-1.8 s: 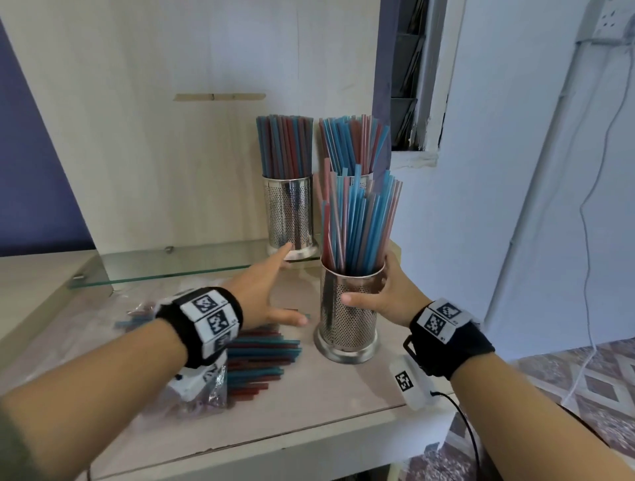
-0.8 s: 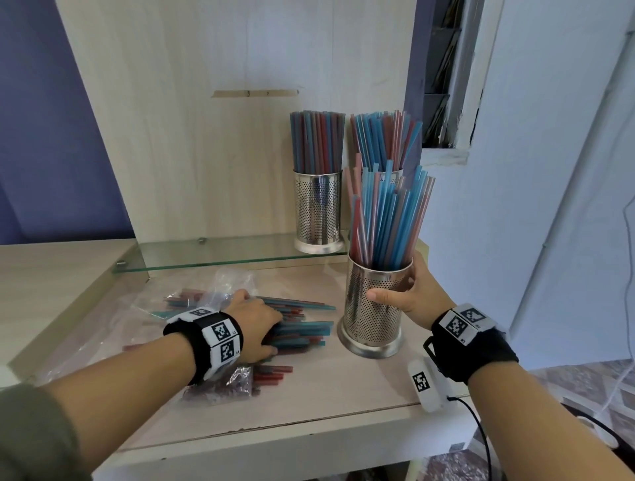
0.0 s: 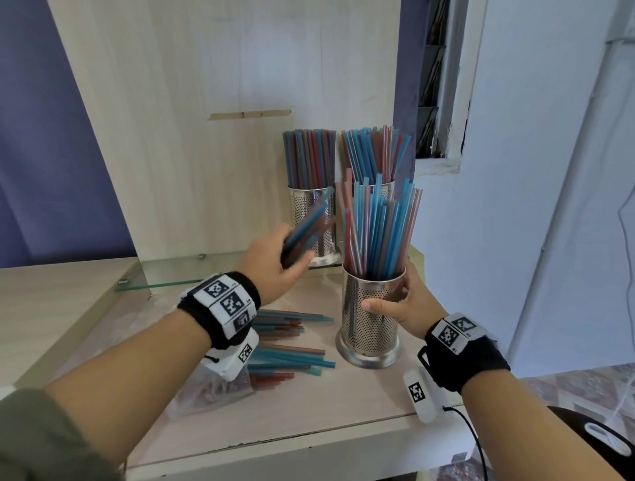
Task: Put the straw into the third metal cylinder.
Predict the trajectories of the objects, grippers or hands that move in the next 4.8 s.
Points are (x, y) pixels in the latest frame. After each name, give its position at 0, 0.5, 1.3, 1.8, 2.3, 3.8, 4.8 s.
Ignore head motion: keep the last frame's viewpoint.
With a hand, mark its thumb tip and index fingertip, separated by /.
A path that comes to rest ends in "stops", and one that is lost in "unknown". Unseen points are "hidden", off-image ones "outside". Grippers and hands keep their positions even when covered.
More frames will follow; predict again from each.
bunch of blue and red straws: (301, 238) (278, 215) (338, 300) (349, 316) (355, 315) (333, 297) (369, 298)
left hand: (313, 249)/(303, 241) (310, 200)/(306, 218) (338, 248)/(351, 218) (273, 356)/(277, 324) (285, 327)/(281, 319) (348, 187)/(327, 114) (351, 242)/(332, 186)
right hand: (362, 304)/(383, 253) (295, 305)/(320, 249) (306, 307)/(316, 316) (319, 313)/(331, 320) (327, 311)/(335, 320) (309, 318)/(312, 303) (340, 307)/(348, 301)

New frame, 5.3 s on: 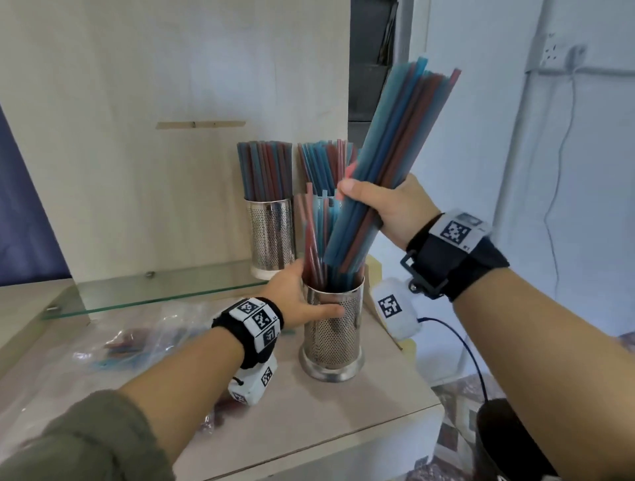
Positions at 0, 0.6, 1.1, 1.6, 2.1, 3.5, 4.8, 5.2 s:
bunch of blue and red straws: (382, 174) (336, 231) (325, 250) (327, 256) (327, 256) (327, 256) hidden hidden
bunch of mostly red straws: (191, 431) (191, 431) (191, 431) (191, 431) (191, 431) (212, 341) outside (115, 344)
left hand: (346, 311)/(325, 260) (346, 311)/(322, 262) (344, 310)/(322, 265) (326, 326)/(294, 255) (207, 347)/(194, 313) (240, 338)/(232, 327) (163, 205)/(169, 206) (222, 210)/(233, 177)
right hand: (338, 186)/(343, 177) (308, 256)/(313, 246) (304, 239)/(353, 184) (319, 310)/(360, 251) (309, 314)/(348, 264) (308, 316)/(345, 265) (166, 302)/(180, 301) (222, 317)/(237, 324)

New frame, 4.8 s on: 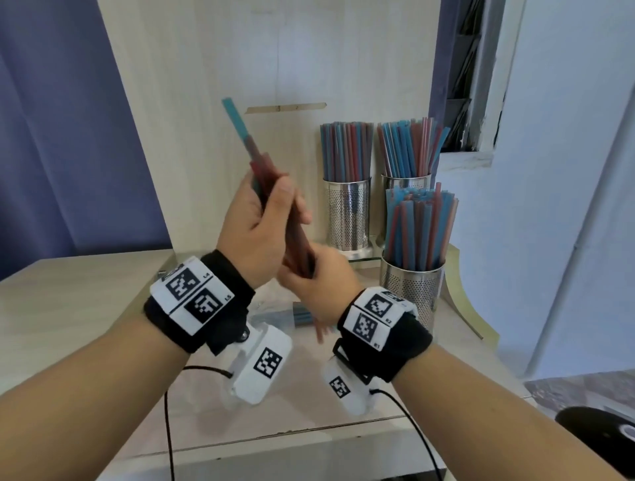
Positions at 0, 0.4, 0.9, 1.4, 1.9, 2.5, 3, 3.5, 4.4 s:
clear plastic bag: (223, 362) (223, 362) (223, 362) (223, 362) (269, 335) (291, 332) (266, 353) stops
bunch of mostly red straws: (283, 218) (339, 279) (396, 287) (388, 266) (382, 262) (348, 273) (360, 245) (330, 275) (323, 304)
bunch of teal and red straws: (296, 315) (296, 315) (296, 315) (292, 310) (295, 229) (278, 202) (224, 172) (295, 251) (308, 301)
left hand: (286, 179)/(290, 179) (341, 183)/(346, 153) (304, 311)/(304, 275) (295, 322)/(294, 313) (308, 248)/(285, 216) (299, 201)/(298, 200) (257, 166)/(262, 173) (322, 230)/(328, 231) (335, 225)/(334, 205)
right hand: (273, 269)/(285, 269) (316, 287)/(331, 295) (353, 280)/(365, 291) (351, 280)/(366, 297) (346, 284)/(357, 294) (318, 301)/(330, 292) (338, 259)/(349, 254) (291, 292)/(301, 259) (290, 304)/(293, 299)

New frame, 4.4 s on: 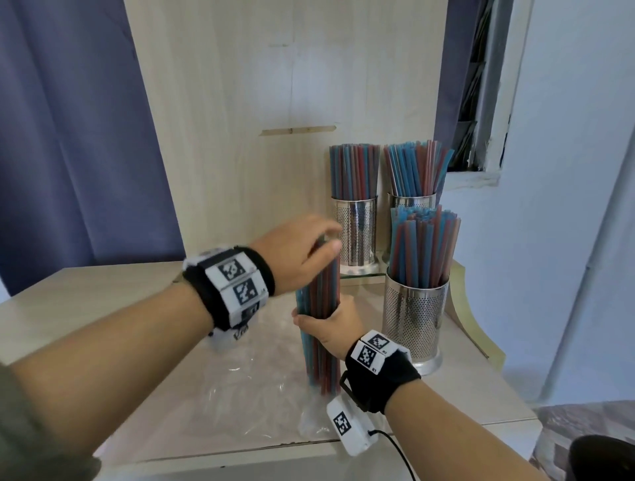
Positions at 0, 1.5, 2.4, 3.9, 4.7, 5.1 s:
bunch of mostly red straws: (322, 312) (533, 188) (495, 193) (434, 209) (433, 235) (433, 248)
bunch of teal and red straws: (313, 312) (528, 189) (492, 193) (431, 209) (430, 235) (429, 248)
left hand: (340, 242)/(340, 222) (442, 298)/(394, 234) (441, 295)/(388, 228) (428, 299)/(386, 229) stops
right hand: (297, 316)/(300, 312) (472, 195)/(481, 188) (456, 194)/(474, 193) (420, 145)/(435, 96) (416, 171)/(402, 183) (422, 206)/(410, 178)

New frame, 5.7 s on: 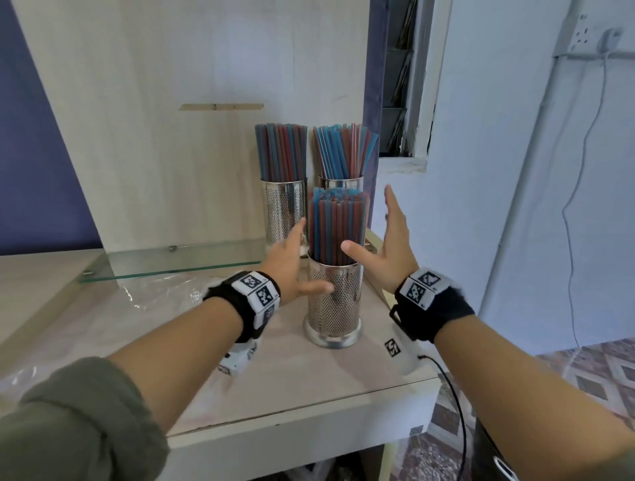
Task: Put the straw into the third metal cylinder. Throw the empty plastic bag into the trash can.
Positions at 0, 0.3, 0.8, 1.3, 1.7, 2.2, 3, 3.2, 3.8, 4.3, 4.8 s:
perforated metal cylinder: (333, 303) (334, 303) (247, 230) (220, 224) (227, 221) (227, 221) (227, 221) (227, 221) (227, 221) (227, 221) hidden
clear plastic bag: (159, 312) (159, 312) (159, 348) (153, 342) (166, 340) (228, 326) (439, 377) (447, 380) (512, 436) outside (543, 405)
left hand: (334, 287)/(303, 215) (233, 307)/(224, 270) (161, 404)/(170, 359) (160, 408)/(172, 359) (163, 401)/(160, 323) (221, 325)/(229, 321) (421, 364)/(407, 309) (445, 385)/(434, 315) (456, 413)/(454, 366) (475, 407)/(459, 387) (480, 384)/(458, 384)
right hand: (339, 242)/(381, 191) (313, 285)/(354, 235) (224, 203)/(282, 169) (197, 203)/(245, 176) (194, 228)/(232, 184) (231, 390)/(246, 267) (464, 386)/(442, 263) (461, 376)/(429, 293) (491, 437)/(509, 394) outside (545, 433)/(562, 409)

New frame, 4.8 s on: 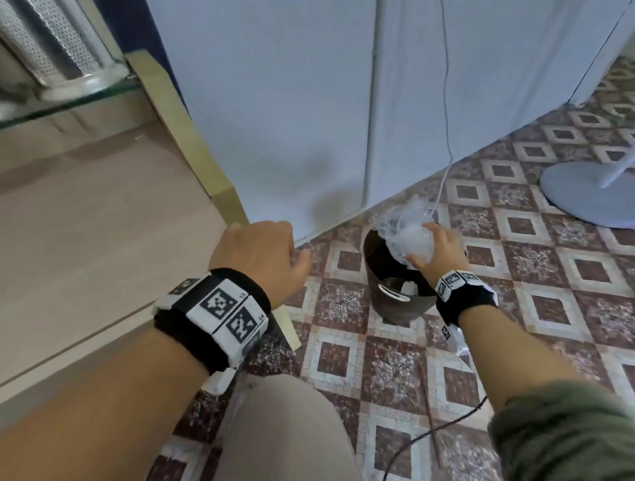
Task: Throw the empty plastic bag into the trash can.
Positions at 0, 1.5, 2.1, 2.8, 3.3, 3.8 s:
clear plastic bag: (407, 230) (407, 279) (422, 319) stops
black trash can: (399, 275) (416, 255) (433, 293) stops
single red straw: hidden (430, 373) (430, 373) (426, 385) (448, 375) (458, 285)
left hand: (311, 241)/(288, 250) (373, 271)/(360, 242) (394, 306)/(376, 270) (393, 309)/(377, 271) stops
right hand: (409, 256)/(425, 227) (415, 267)/(422, 258) (423, 398)/(431, 398) (421, 417)/(427, 422) (439, 415)/(439, 419) (457, 325)/(458, 323)

